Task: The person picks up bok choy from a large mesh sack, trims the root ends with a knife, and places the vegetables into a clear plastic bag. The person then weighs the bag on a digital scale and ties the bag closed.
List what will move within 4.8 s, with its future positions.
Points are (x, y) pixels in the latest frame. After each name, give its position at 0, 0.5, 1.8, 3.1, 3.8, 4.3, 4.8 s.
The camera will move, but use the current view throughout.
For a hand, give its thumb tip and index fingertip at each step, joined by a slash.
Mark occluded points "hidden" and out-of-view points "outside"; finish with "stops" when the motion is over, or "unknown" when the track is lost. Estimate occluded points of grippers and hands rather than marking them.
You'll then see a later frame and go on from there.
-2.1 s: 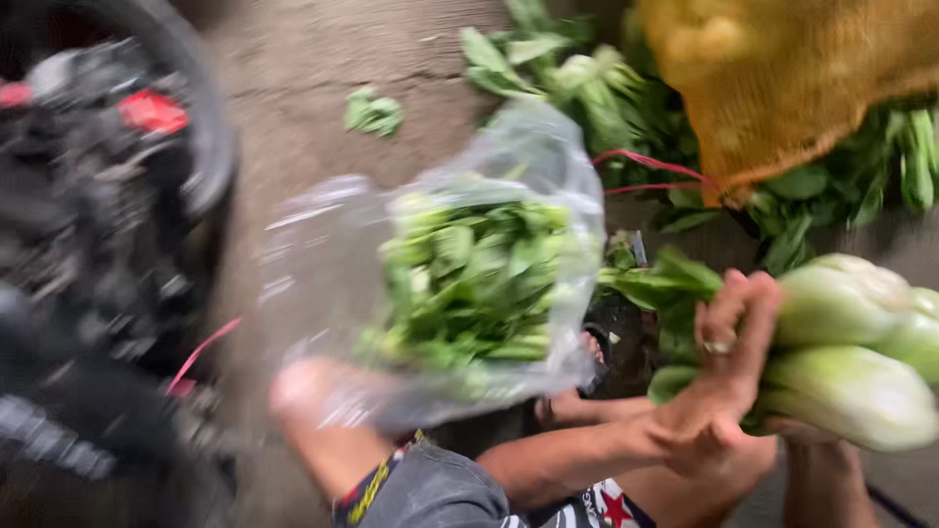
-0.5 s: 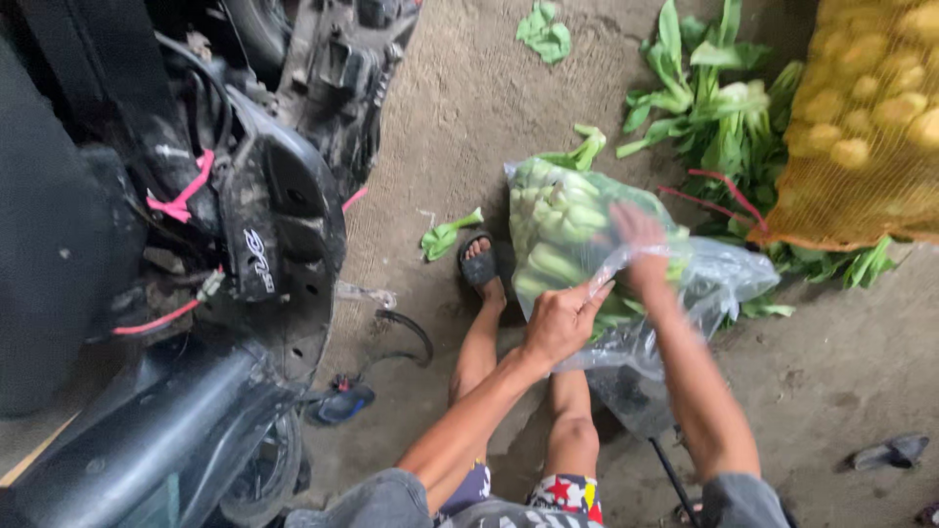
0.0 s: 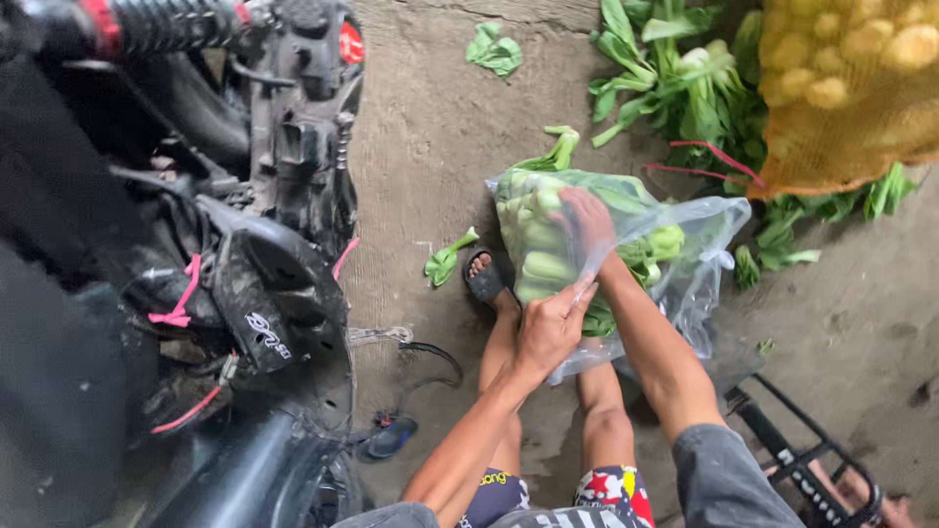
bunch of four bok choy: hidden hidden hidden (628, 162) (624, 157) (701, 173) (641, 164)
left hand: (586, 289)/(590, 272) (561, 279)/(563, 265) (678, 142)/(668, 155) (655, 133)/(640, 146) (651, 148)/(634, 145) (702, 208)/(701, 137) (645, 195)/(649, 156)
right hand: (541, 209)/(552, 181) (574, 275)/(591, 242) (693, 127)/(730, 97) unknown

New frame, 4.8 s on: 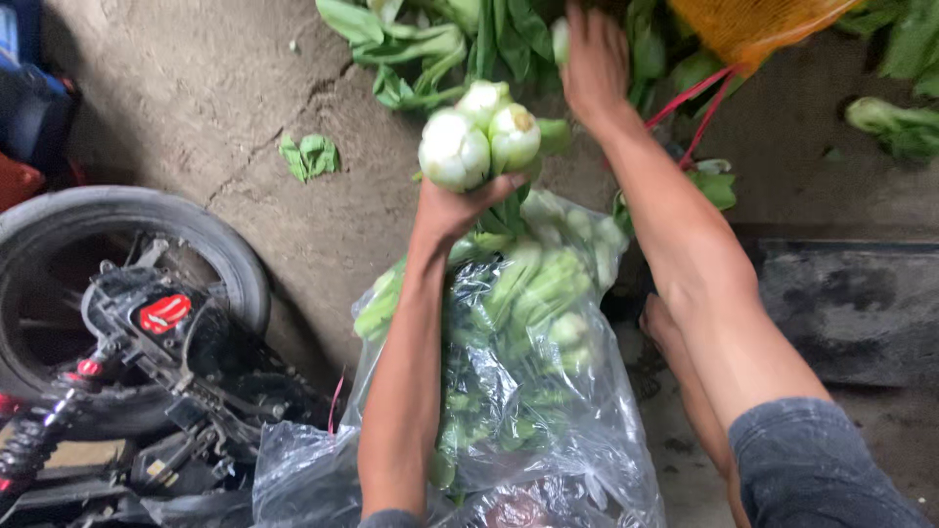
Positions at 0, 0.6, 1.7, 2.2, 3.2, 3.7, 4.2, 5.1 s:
clear plastic bag of bok choy: (499, 345) (499, 345) (499, 345) (493, 365) (494, 335) (489, 336) (488, 332) (471, 321)
bunch of four bok choy: (481, 147) outside outside (517, 433) (515, 391) (509, 406) (563, 372) (581, 386)
bunch of small bok choy: hidden hidden (683, 200) (683, 200) (683, 200) (683, 200) (683, 200) (679, 174)
left hand: (518, 182)/(491, 120) outside/(735, 250) outside/(359, 521) (527, 447)/(518, 360) (528, 403)/(484, 341) (505, 429)/(474, 336) (553, 384)/(544, 308) outside/(587, 507)
right hand: (556, 57)/outside outside outside/(627, 510) (608, 490)/(608, 445) (578, 511)/(573, 466) (604, 525)/(600, 475) outside/(584, 500) (640, 195)/(622, 161)

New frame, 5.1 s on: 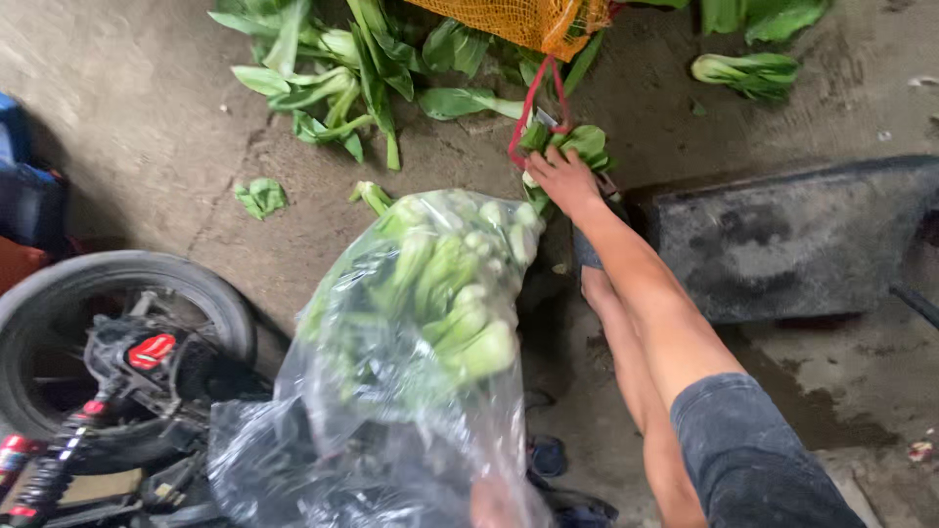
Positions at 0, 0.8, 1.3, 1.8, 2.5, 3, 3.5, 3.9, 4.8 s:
bunch of small bok choy: (565, 150) (599, 198) (586, 172) (624, 87) (614, 85) (609, 145) (613, 176) (793, 309) (314, 463)
left hand: (562, 524)/(510, 455) (633, 177)/(616, 153) (626, 132)/(616, 124) (679, 30)/(651, 18) (658, 70)/(623, 53) (648, 144)/(610, 109) (659, 190)/(607, 134) (819, 398)/(725, 262) outside/(271, 387)
right hand: (538, 174)/(514, 148) (699, 104)/(712, 54) (692, 30)/outside (716, 14)/outside unknown

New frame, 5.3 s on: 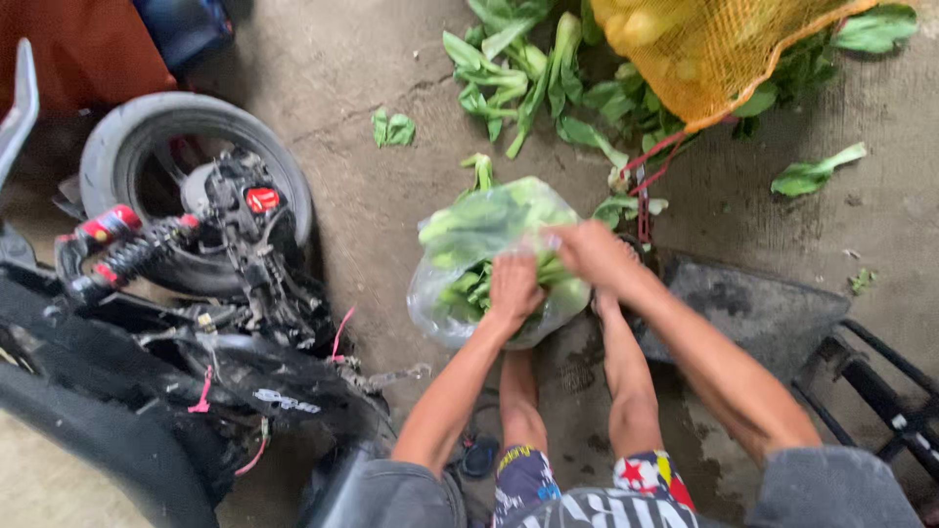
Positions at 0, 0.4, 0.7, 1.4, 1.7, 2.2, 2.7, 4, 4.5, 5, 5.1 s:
clear plastic bag of bok choy: (496, 257) (509, 259) (510, 258) (500, 261) (491, 265) (501, 251) (509, 250) (569, 140) (557, 154) stops
bunch of small bok choy: (506, 276) (528, 241) (533, 233) (539, 231) (526, 225) hidden hidden hidden hidden hidden hidden
left hand: (549, 287)/(532, 234) (524, 266)/(517, 210) (527, 261)/(517, 201) (548, 239)/(517, 190) (524, 254)/(515, 199) (516, 287)/(503, 260) (463, 373)/(452, 363) (444, 124)/(459, 122) (405, 163)/(400, 149) (500, 279)/(499, 274) (552, 285)/(552, 279)
right hand: (557, 243)/(542, 224) (557, 305)/(535, 279) (543, 301)/(533, 285) (576, 271)/(562, 248) (629, 151)/(597, 146) (576, 272)/(556, 254) (588, 372)/(578, 361) (688, 166)/(667, 157) (695, 200)/(705, 181) (744, 195)/(765, 176) (755, 140)/(814, 108)

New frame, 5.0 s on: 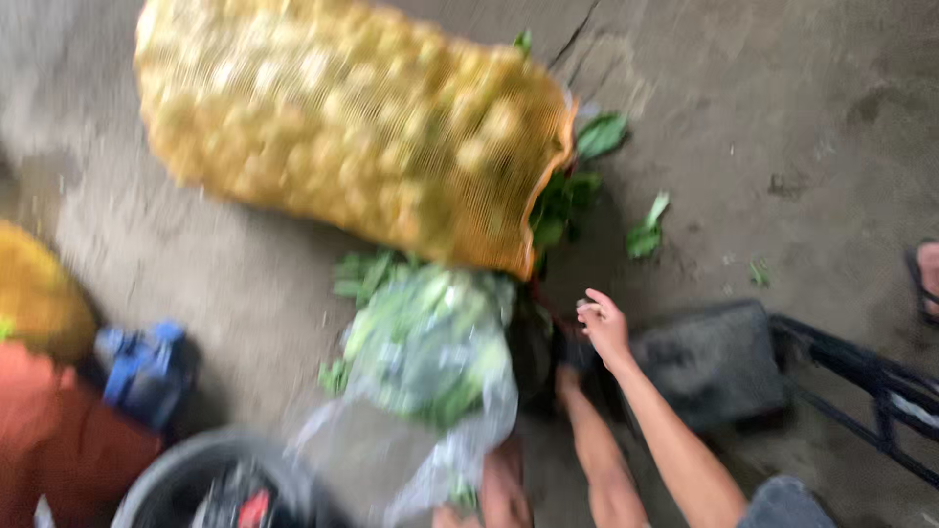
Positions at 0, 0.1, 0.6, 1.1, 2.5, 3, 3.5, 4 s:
pair of pale green bok choy: hidden hidden hidden (574, 257) (587, 355) (594, 449) (442, 471) (439, 364)
loose bok choy leaf: hidden hidden hidden hidden hidden (638, 434) (640, 316) (630, 298)
left hand: (443, 470)/(452, 456) (489, 446)/(495, 433) (548, 441)/(556, 435) (579, 283)/(547, 277) (605, 381)/(576, 327) (590, 484)/(589, 417) (458, 511)/(421, 429) (492, 363)/(479, 316)
right hand: (575, 298)/(582, 274) (556, 256)/(574, 218) (556, 234)/(560, 230) (607, 280)/(611, 270) (621, 340)/(591, 330) (618, 410)/(601, 413) (583, 355)/(594, 305) (500, 391)/(490, 365)

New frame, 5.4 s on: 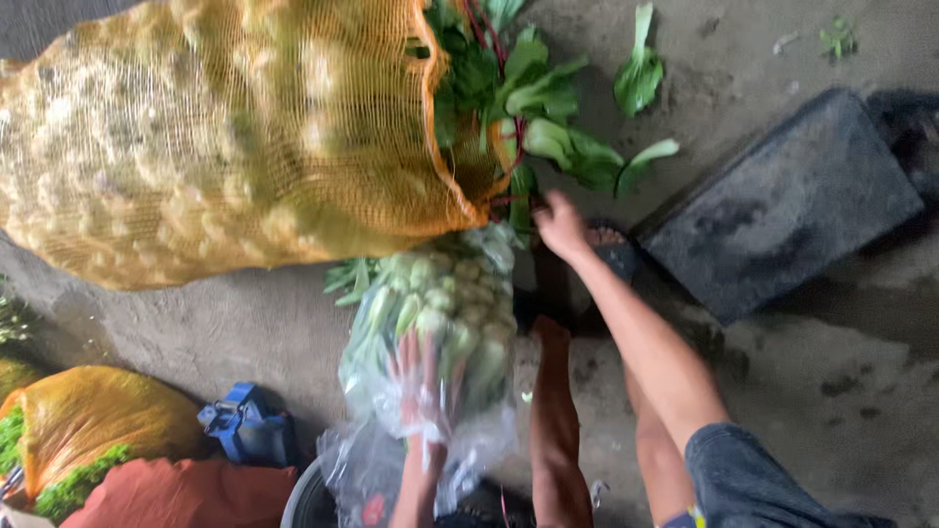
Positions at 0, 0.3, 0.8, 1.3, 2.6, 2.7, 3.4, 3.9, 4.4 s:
pair of large leafy bok choy: (569, 150) (555, 145) (589, 291) (581, 327) (666, 249) (685, 235) (911, 132) (773, 239) (570, 461)
left hand: (453, 375)/(428, 343) (538, 470)/(511, 439) (556, 261)/(567, 248) (544, 305)/(568, 278) (674, 318)/(641, 259) (693, 331)/(652, 271) (860, 254)/(800, 108) (795, 319)/(700, 173) (443, 469)/(379, 466)
right hand: (517, 198)/(525, 164) (541, 164)/(546, 109) (541, 177)/(545, 173) (600, 193)/(608, 169) (674, 346)/(677, 154) (696, 320)/(699, 136) (837, 246)/outside (831, 238)/(846, 128) outside/(491, 428)

